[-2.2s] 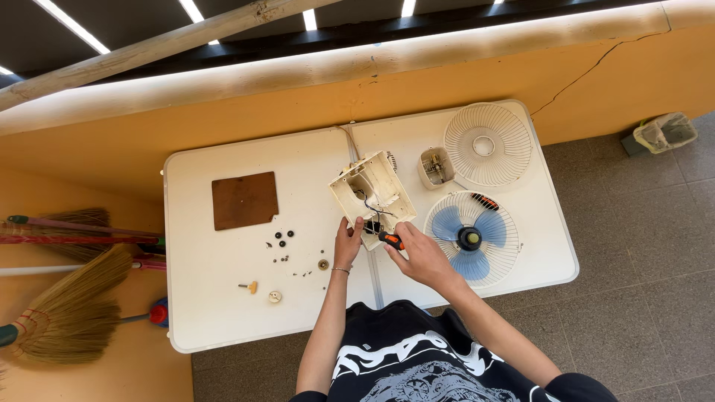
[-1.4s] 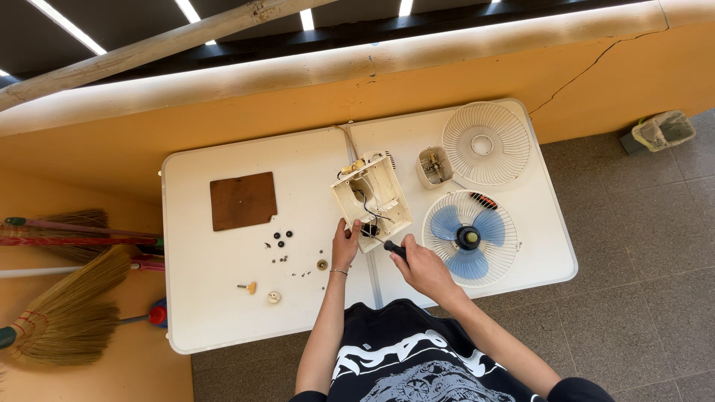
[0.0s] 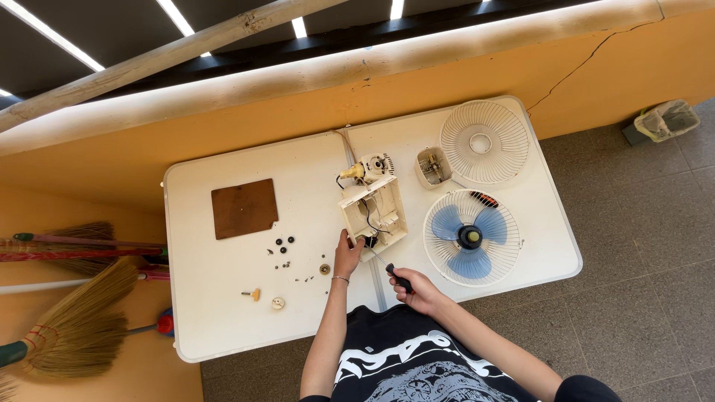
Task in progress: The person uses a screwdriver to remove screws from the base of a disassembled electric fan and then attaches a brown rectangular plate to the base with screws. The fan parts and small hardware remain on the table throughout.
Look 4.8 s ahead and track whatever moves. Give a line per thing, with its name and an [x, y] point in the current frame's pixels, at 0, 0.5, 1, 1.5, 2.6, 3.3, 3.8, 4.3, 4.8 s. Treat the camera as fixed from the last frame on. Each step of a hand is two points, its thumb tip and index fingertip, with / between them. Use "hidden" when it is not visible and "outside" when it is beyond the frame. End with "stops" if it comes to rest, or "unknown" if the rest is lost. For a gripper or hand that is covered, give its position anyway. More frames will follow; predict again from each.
black and orange screwdriver: [394, 274] [393, 266] [385, 276] [386, 274] [385, 274] [384, 276] [385, 275] [380, 274] [379, 276]
right hand: [396, 269]/[392, 275] [390, 271]/[397, 267] [385, 269]/[382, 278] [386, 265]/[378, 277] [377, 272]/[384, 278] [382, 268]/[383, 280] stops

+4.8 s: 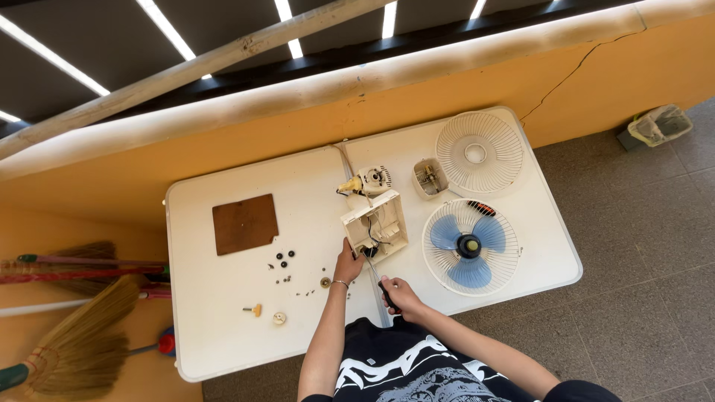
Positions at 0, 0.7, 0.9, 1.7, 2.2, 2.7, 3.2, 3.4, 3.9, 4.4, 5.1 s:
black and orange screwdriver: [382, 287] [383, 283] [380, 285] [381, 281] [383, 278] [383, 283] [386, 277] [385, 276] [379, 282] [384, 276] [380, 266]
right hand: [383, 276]/[384, 288] [386, 273]/[377, 287] [383, 278]/[375, 292] [383, 273]/[374, 285] [380, 283]/[386, 288] [386, 275]/[378, 287] [382, 281]/[390, 277] [383, 280]/[389, 280] [381, 272]/[373, 285] [379, 278]/[383, 275] [387, 281]/[381, 261]

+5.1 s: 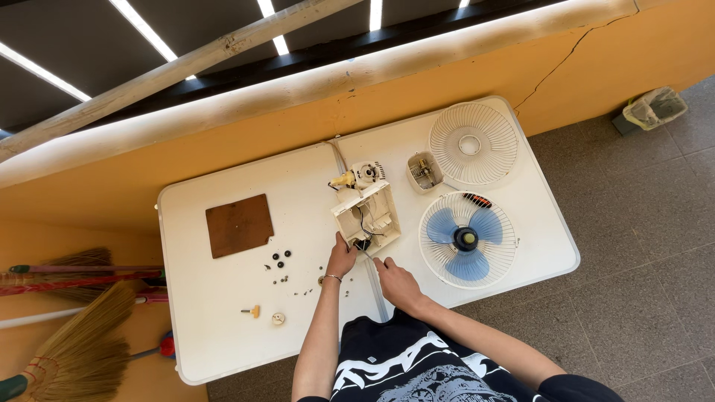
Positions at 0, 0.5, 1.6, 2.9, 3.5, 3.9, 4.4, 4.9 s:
black and orange screwdriver: [378, 264] [378, 269] [381, 271] [395, 273] [397, 273] [398, 272] [397, 274] [412, 281]
left hand: [354, 244]/[347, 233] [352, 245]/[341, 228] [357, 247]/[345, 229] [292, 294]/[290, 286] [324, 299]/[324, 299] [341, 309]/[331, 300] [339, 297]/[342, 293] [374, 267]/[373, 264]
right hand: [386, 278]/[379, 258] [381, 266]/[371, 263] [379, 265]/[370, 263] [411, 284]/[407, 272] [412, 286]/[407, 265] [412, 285]/[407, 264] [406, 282]/[403, 263] [378, 277]/[378, 269]

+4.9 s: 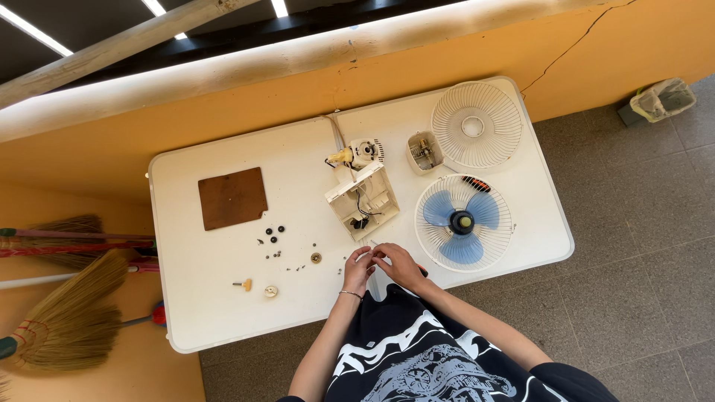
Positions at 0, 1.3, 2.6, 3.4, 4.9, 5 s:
cream fan base with motor: [362, 199] [358, 200] [352, 188] [357, 185] [348, 185] [349, 185]
black and orange screwdriver: [420, 270] [420, 270] [420, 270] hidden [399, 259] [400, 261]
left hand: [371, 251]/[370, 248] [354, 235]/[343, 244] [353, 215]/[341, 206] [360, 216]/[348, 207] [352, 213]/[341, 202] [353, 213]/[339, 201]
right hand: [374, 260]/[374, 253] [390, 228]/[391, 226] [373, 227]/[374, 223] [372, 223]/[371, 220] [413, 273]/[399, 253] [408, 275]/[398, 255]

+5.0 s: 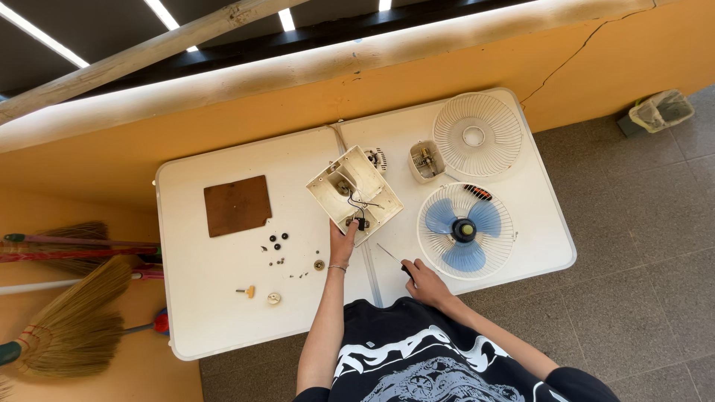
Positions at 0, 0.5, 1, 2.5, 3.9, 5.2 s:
cream fan base with motor: [353, 193] [350, 193] [353, 194] [366, 203] stops
left hand: [356, 221]/[343, 209] [353, 220]/[341, 209] [356, 221]/[343, 209] [363, 231]/[351, 221] [364, 235]/[352, 223] [359, 234]/[346, 223]
right hand: [411, 282]/[401, 263] [405, 270]/[399, 253] [402, 265]/[396, 249] [398, 260]/[407, 266] [400, 260]/[408, 263] [408, 262]/[411, 271]

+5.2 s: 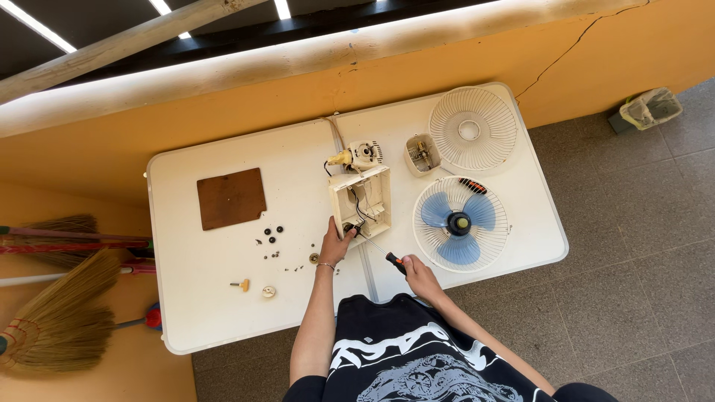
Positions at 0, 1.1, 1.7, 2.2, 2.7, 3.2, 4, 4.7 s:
right hand: [403, 257]/[406, 266] [397, 254]/[399, 257] [391, 251]/[389, 260] [394, 261]/[400, 259] [387, 262]/[389, 266] [388, 257]/[381, 269] [391, 256]/[388, 268] [393, 253]/[398, 265]

